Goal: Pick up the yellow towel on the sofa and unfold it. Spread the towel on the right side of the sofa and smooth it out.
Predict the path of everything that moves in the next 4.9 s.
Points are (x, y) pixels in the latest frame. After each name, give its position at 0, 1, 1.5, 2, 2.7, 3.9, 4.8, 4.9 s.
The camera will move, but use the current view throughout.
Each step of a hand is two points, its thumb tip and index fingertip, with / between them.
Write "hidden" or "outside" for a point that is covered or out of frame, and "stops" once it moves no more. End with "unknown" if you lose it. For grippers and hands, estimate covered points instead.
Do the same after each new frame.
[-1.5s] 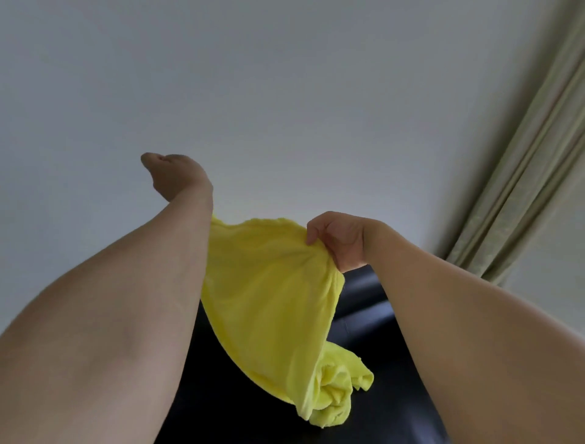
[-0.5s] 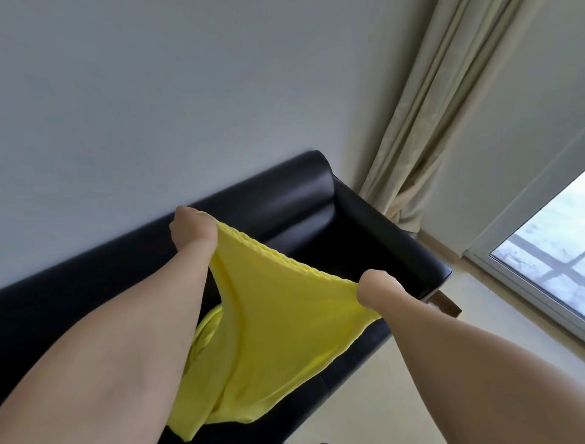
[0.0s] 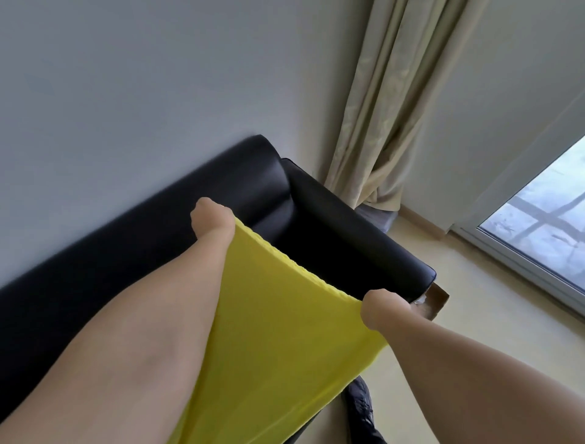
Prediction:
yellow towel: (270, 357) (317, 331) (314, 331) (304, 333) (302, 317) (304, 319) (298, 340) (290, 344)
left hand: (213, 210)/(210, 207) (321, 274)/(310, 258) (327, 273)/(319, 257) (283, 272)/(277, 273) (282, 257)/(280, 264) (309, 259)/(304, 244) (293, 308)/(284, 293) (285, 316)/(275, 294)
right hand: (379, 315)/(373, 316) (372, 304)/(378, 304) (382, 311)/(399, 314) (325, 265)/(333, 258) (318, 271)/(318, 251) (330, 293)/(335, 283) (337, 310)/(345, 285) (329, 303)/(332, 281)

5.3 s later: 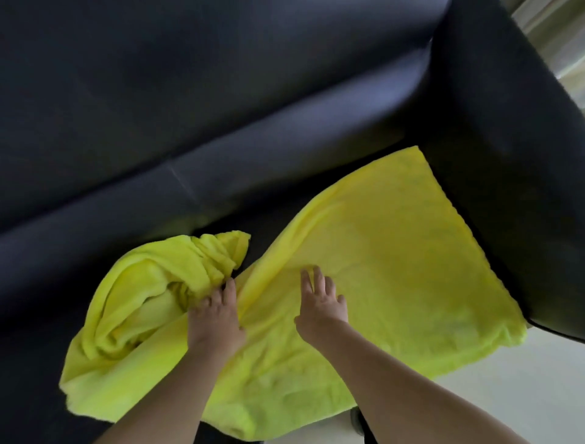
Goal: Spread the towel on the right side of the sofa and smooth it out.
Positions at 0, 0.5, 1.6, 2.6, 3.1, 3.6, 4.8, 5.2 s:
yellow towel: (274, 311) (242, 307) (236, 340) (212, 339) (226, 337) (244, 312) (335, 281) (331, 288)
left hand: (247, 321)/(228, 274) (190, 285)/(184, 254) (149, 406)/(175, 349) (108, 316)/(114, 323) (190, 269)/(170, 259) (188, 269)/(182, 252) (324, 212)/(314, 189) (323, 234)/(308, 211)
right hand: (308, 314)/(308, 266) (289, 307)/(302, 268) (272, 333)/(274, 286) (274, 356)/(281, 303) (294, 240)/(288, 220) (319, 201)/(323, 181) (373, 182)/(385, 158) (373, 185)/(391, 162)

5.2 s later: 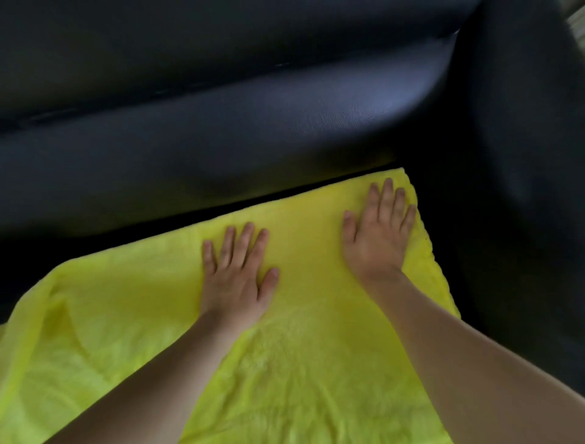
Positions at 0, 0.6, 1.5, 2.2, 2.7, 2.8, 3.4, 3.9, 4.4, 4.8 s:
yellow towel: (270, 343) (234, 372) (153, 359) (81, 391) (84, 388) (78, 390) (58, 383) (30, 413) (80, 390) (88, 394)
left hand: (273, 267)/(261, 231) (262, 290)/(256, 250) outside outside outside outside outside outside outside outside
right hand: (349, 213)/(376, 187) (307, 287)/(320, 252) outside outside outside outside outside outside outside outside

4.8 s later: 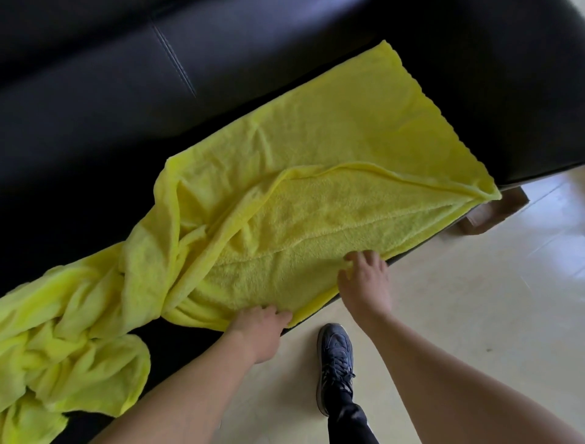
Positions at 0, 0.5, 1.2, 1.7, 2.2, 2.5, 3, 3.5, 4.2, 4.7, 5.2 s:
yellow towel: (219, 233) (253, 209) (227, 232) (238, 226) (248, 209) (253, 207) (285, 228) (288, 223) (264, 222) (263, 220) (281, 207)
left hand: (270, 328)/(281, 314) (244, 229)/(231, 204) (225, 334)/(235, 327) (315, 267)/(304, 249) (303, 217)/(292, 207) (296, 210)/(294, 206) (292, 180)/(289, 176) (287, 174)/(286, 170) (332, 277)/(326, 272) (311, 266)/(307, 272) (352, 223)/(345, 209)
right hand: (347, 267)/(348, 254) (337, 210)/(330, 211) (353, 247)/(357, 255) (378, 253)/(380, 252) (378, 258)/(371, 265) (364, 258)/(366, 265) (360, 258)/(365, 257) (367, 252)/(370, 249) (373, 251)/(374, 254) (375, 250)/(377, 253) (438, 219)/(419, 226)

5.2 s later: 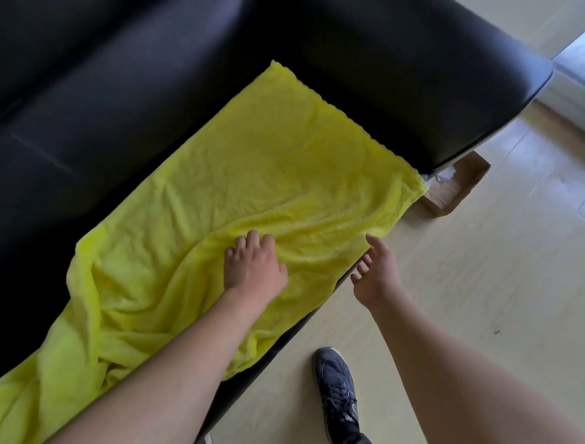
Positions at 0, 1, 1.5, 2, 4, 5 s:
yellow towel: (192, 265) (282, 212) (284, 215) (291, 227) (278, 205) (228, 229)
left hand: (275, 259)/(267, 245) (339, 126)/(334, 132) (333, 89)/(340, 76) (363, 132)/(363, 128) (311, 84)/(283, 61) (304, 255)/(305, 266)
right hand: (361, 231)/(355, 238) (416, 131)/(409, 123) (402, 192)/(398, 190) (415, 181)/(414, 181) (418, 178)/(417, 191) (413, 185)/(402, 189)

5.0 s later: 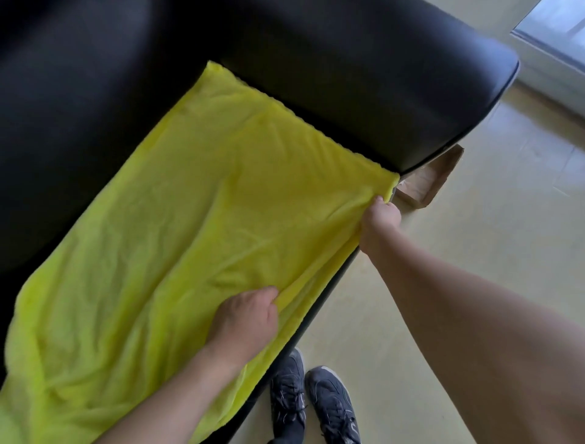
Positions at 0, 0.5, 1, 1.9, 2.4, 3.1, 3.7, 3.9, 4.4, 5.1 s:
yellow towel: (174, 284) (177, 298) (181, 288) (180, 291) (178, 298) (173, 316) (144, 350) (105, 357) (78, 386) outside
left hand: (265, 302)/(268, 312) (324, 308)/(318, 285) (316, 256)/(318, 260) (322, 299)/(325, 280) (314, 295)/(309, 280) (290, 327)/(296, 301) (252, 359)/(260, 338) (166, 402)/(168, 369) outside outside
right hand: (380, 197)/(370, 201) (379, 197)/(372, 203) (373, 196)/(368, 206) (369, 205)/(374, 213) (346, 228)/(357, 224) (318, 257)/(331, 270) (303, 267)/(326, 274) (282, 293)/(328, 283) outside outside

